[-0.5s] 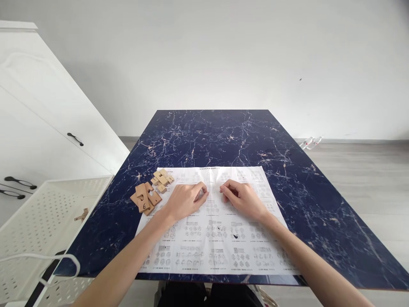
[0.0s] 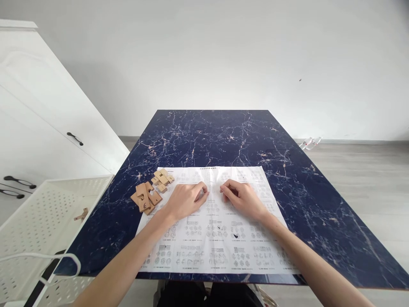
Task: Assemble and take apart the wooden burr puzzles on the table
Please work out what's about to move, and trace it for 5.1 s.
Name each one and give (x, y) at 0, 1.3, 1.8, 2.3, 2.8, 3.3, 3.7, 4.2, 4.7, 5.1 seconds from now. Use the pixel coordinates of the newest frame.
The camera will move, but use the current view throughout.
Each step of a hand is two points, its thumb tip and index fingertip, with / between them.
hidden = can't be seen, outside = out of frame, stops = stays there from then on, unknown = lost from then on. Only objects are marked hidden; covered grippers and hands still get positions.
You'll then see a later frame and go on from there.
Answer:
light wooden notched puzzle bar: (159, 185) hidden hidden hidden (201, 198) (195, 187) (194, 179) (201, 190) (202, 184) (207, 187)
light wooden notched puzzle bar: (167, 176) hidden hidden (215, 198) (218, 200) (223, 191) (223, 189) (220, 188) (214, 189) (209, 195)
left hand: (208, 192)/(205, 194) (192, 175)/(180, 167) (184, 175)/(173, 171) (229, 208)/(223, 184) (207, 213)/(203, 190) (198, 190)/(196, 188) (199, 182)/(196, 179) (206, 184)/(209, 177) (212, 194)/(219, 185) (215, 204)/(218, 182)
right hand: (222, 187)/(225, 198) (222, 187)/(226, 198) (222, 186)/(225, 198) (222, 184)/(226, 196) (219, 196)/(217, 191) (223, 186)/(222, 184) (223, 187)/(226, 188) (227, 184)/(227, 190) (220, 191)/(211, 190) (215, 196)/(217, 194)

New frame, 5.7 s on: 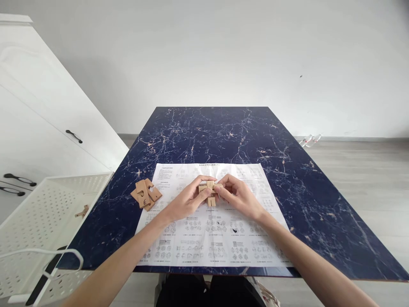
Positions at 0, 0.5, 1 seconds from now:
left hand: (215, 191)/(217, 183) (214, 192)/(218, 186) (217, 201)/(213, 181)

